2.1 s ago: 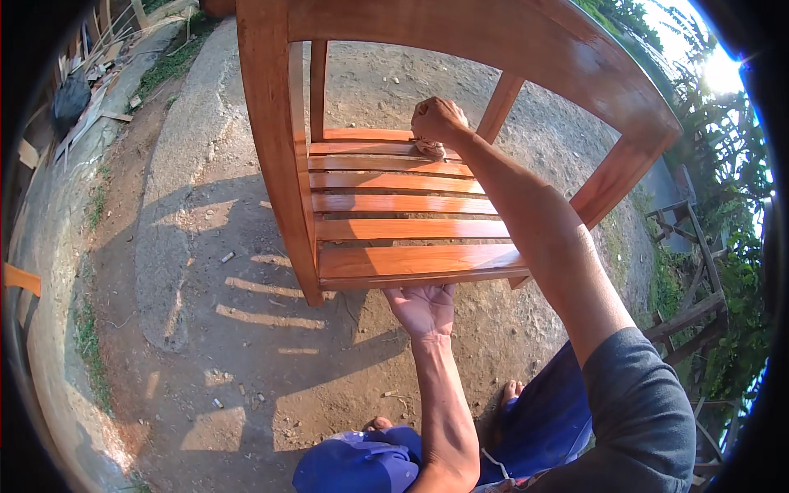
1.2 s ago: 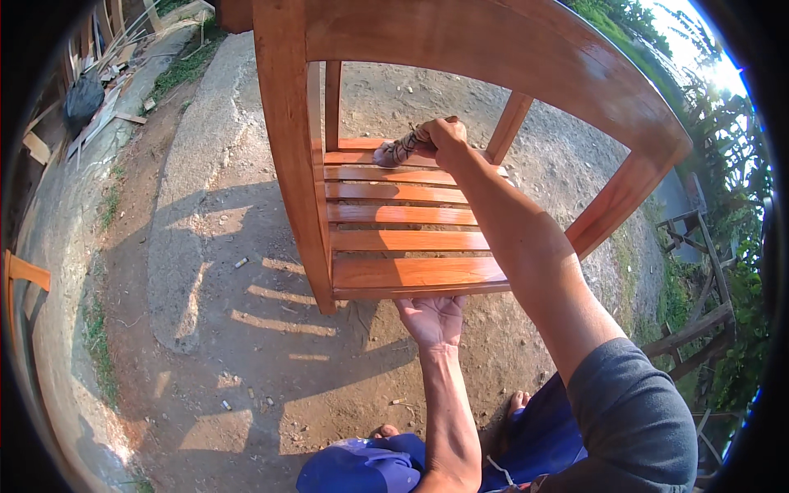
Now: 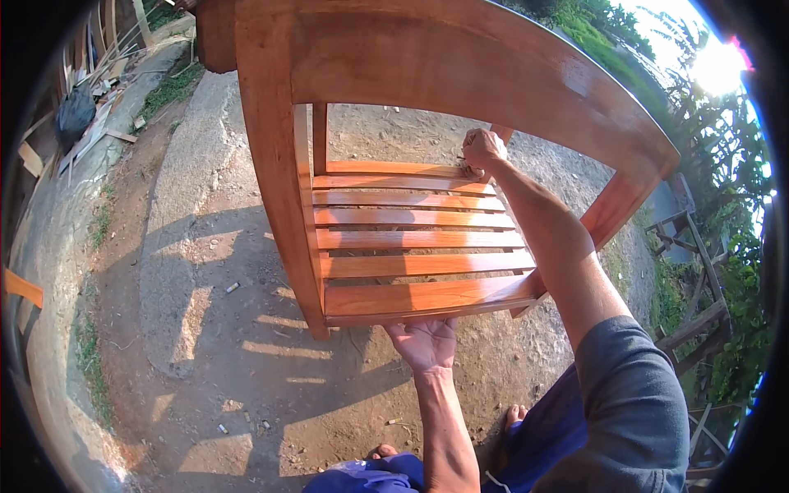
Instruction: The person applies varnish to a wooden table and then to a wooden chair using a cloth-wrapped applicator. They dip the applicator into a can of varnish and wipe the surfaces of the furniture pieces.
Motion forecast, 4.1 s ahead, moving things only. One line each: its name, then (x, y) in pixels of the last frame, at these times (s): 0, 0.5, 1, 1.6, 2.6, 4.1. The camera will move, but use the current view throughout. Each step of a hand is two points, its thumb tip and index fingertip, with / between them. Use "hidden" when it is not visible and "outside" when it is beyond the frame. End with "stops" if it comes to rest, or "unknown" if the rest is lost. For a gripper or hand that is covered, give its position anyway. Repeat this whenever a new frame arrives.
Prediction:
wooden table with slatted shelf: (413, 154) (404, 153) (429, 160) (425, 174) (396, 191) (416, 175)
cloth-wrapped brush applicator: (476, 169) (456, 159) (407, 166) (545, 418) (570, 419) (606, 425)
left hand: (382, 314)/(412, 285) (380, 315)/(411, 287) (374, 316)/(403, 287) (361, 332)/(391, 297) (346, 353)/(371, 322) (340, 173)/(355, 154)
right hand: (469, 145)/(467, 144) (439, 143)/(438, 147) (407, 188)/(402, 176) (562, 458)/(564, 448) (575, 459)/(573, 445) (619, 469)/(619, 458)

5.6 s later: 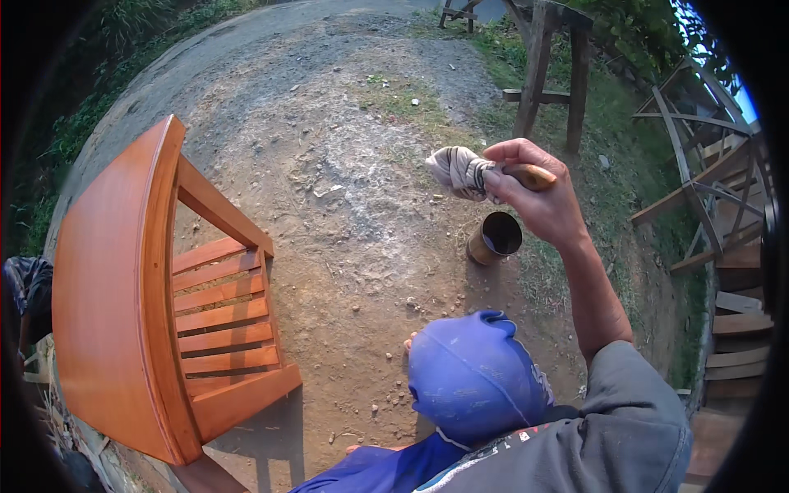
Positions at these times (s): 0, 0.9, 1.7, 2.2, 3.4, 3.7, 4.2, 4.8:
wooden table with slatted shelf: (160, 296) (156, 298) (157, 301) (160, 311) (153, 303) (148, 310) (157, 310) (154, 313)
cloth-wrapped brush applicator: (478, 174) (513, 228) (544, 222) (477, 205) (247, 385) (209, 317) (221, 116) (254, 373)
left hand: (139, 374)/(139, 356) (141, 365)/(143, 346) (138, 381)/(139, 361) (137, 372)/(138, 350) (177, 419)/(172, 404) (178, 434)/(171, 416) (178, 443)/(169, 426) unknown
right hand: (486, 183)/(489, 163) (514, 222)/(521, 219) (560, 202)/(563, 204) (524, 203)/(508, 188) (294, 348)/(274, 340) (249, 294)/(236, 285) (248, 106)/(246, 103) (290, 359)/(279, 347)

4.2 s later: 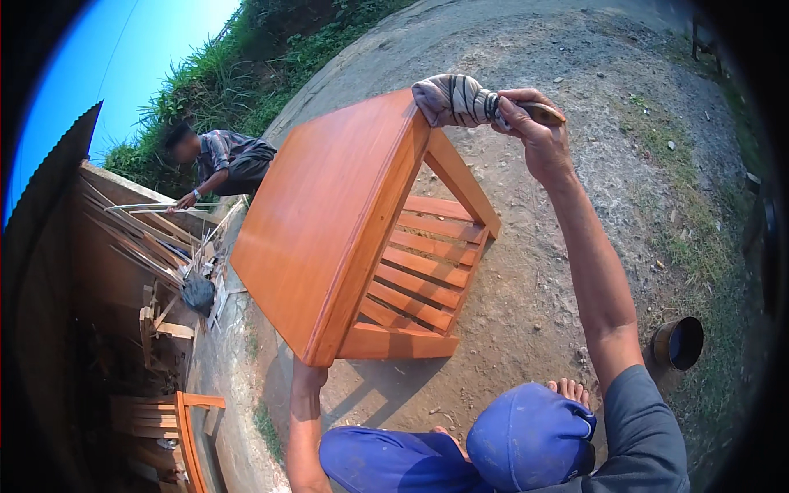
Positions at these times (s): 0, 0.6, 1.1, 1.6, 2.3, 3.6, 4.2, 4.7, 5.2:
wooden table with slatted shelf: (364, 234) (360, 235) (356, 235) (357, 231) (367, 243) (328, 238) (315, 236) (307, 242) (320, 230)
cloth-wrapped brush applicator: (475, 104) (416, 340) (430, 234) (388, 350) (549, 217) (473, 204) (329, 141) (404, 178) (453, 167)
right hand: (503, 103)/(501, 99) (451, 346)/(449, 334) (440, 267)/(441, 257) (424, 389)/(409, 383) (569, 239)/(572, 229) (496, 256)/(484, 248) (375, 184)/(359, 178) (415, 211)/(412, 202) (460, 176)/(461, 172)

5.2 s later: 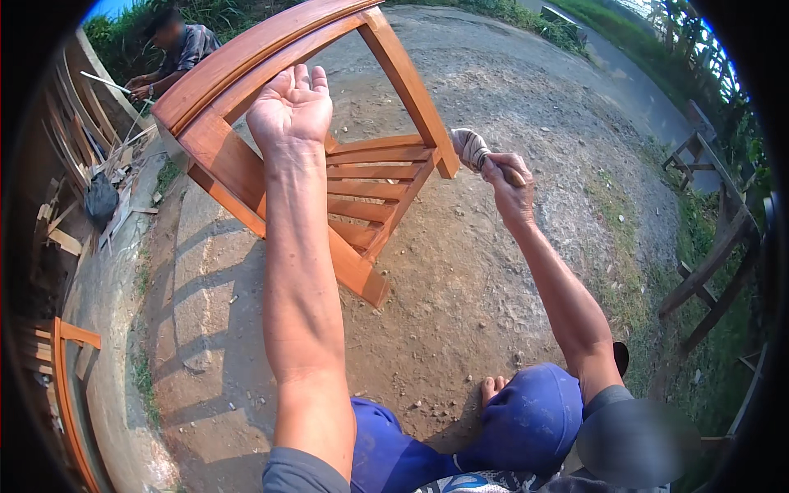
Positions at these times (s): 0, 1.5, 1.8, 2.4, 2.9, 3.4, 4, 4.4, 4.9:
wooden table with slatted shelf: (327, 148) (332, 130) (326, 130) (319, 122) (340, 135) (324, 151) (330, 153) (326, 142) (297, 136)
cloth-wrapped brush applicator: (478, 153) (468, 147) (481, 170) (422, 31) (496, 175) (453, 201) (430, 275) (400, 185) (448, 157)
left hand: (286, 71)/(283, 57) (279, 74)/(283, 65) (287, 76)/(286, 63) (314, 84)/(300, 63) (305, 67)/(299, 51) (289, 65)/(292, 52) (290, 69)/(295, 57) (288, 61)/(298, 50) (309, 72)/(297, 59)
right hand: (482, 163)/(483, 160) (492, 149)/(490, 148) (491, 157)/(490, 158) (452, 35)/(446, 36) (507, 170)/(507, 170) (458, 224)/(456, 219) (445, 253)/(443, 255) (445, 182)/(437, 182) (491, 159)/(485, 159)

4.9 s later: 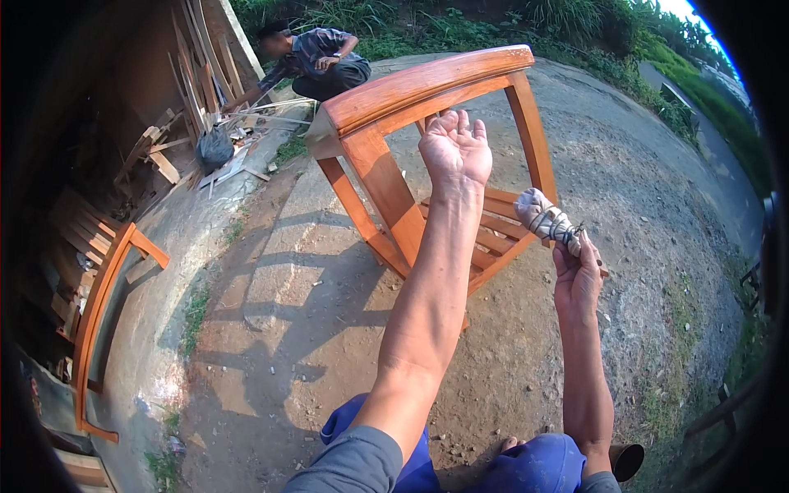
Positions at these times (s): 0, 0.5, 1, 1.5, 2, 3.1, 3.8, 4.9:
wooden table with slatted shelf: (432, 166) (430, 173) (413, 166) (445, 172) (437, 162) (435, 183) (457, 164) (496, 177)
cloth-wrapped brush applicator: (551, 224) (437, 178) (396, 193) (594, 138) (398, 174) (486, 348) (557, 299) (469, 204)
left hand: (455, 115)/(444, 99) (479, 128)/(436, 109) (477, 118)/(424, 102) (452, 95)/(443, 85) (453, 90)/(451, 85) (416, 82)/(422, 86) (420, 85)/(424, 84) (454, 107)/(450, 110)
right hand: (586, 236)/(581, 234) (505, 232)/(488, 219) (443, 224)/(428, 216) (620, 161)/(615, 158) (447, 228)/(442, 223) (486, 358)/(491, 358) (576, 323)/(574, 319) (479, 197)/(470, 203)

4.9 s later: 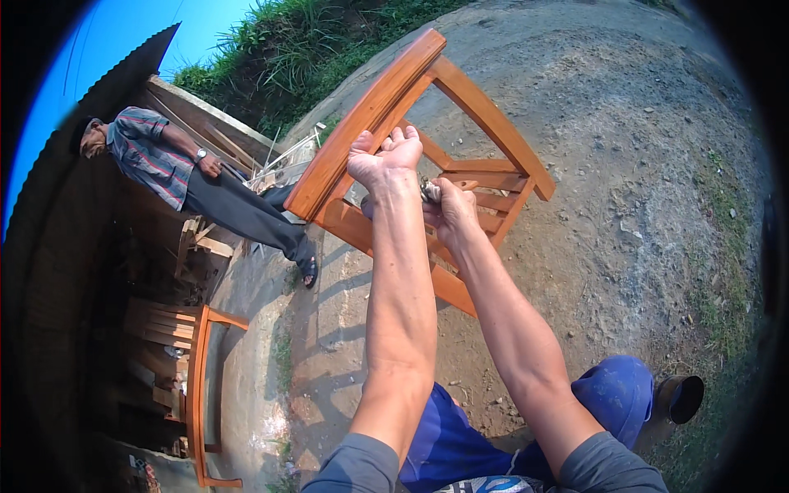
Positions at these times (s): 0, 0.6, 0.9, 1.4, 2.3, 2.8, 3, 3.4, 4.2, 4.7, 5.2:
wooden table with slatted shelf: (425, 166) (438, 169) (438, 172) (450, 185) (437, 231) stops
cloth-wrapped brush applicator: (428, 194) (447, 218) (514, 219) (659, 177) outside (606, 329) (560, 304) (509, 275) (505, 294) (526, 257) (545, 244)
left hand: (361, 132)/(375, 125) (378, 138)/(386, 131) (400, 153)/(395, 136) (464, 206)/(440, 167) (604, 293)/(613, 281) (625, 333)/(630, 340) (631, 358)/(636, 357) (605, 353)/(609, 353) (443, 392)/(456, 374) (418, 400)/(432, 378) (415, 395)/(429, 375)
right hand: (433, 183)/(429, 192) (459, 203)/(453, 213) (540, 202)/(537, 208) (692, 195)/(690, 203) outside (603, 355)/(617, 338) (569, 321)/(572, 306) (517, 277)/(519, 275) (509, 294)/(511, 292) (534, 260)/(536, 256) (548, 242)/(549, 239)

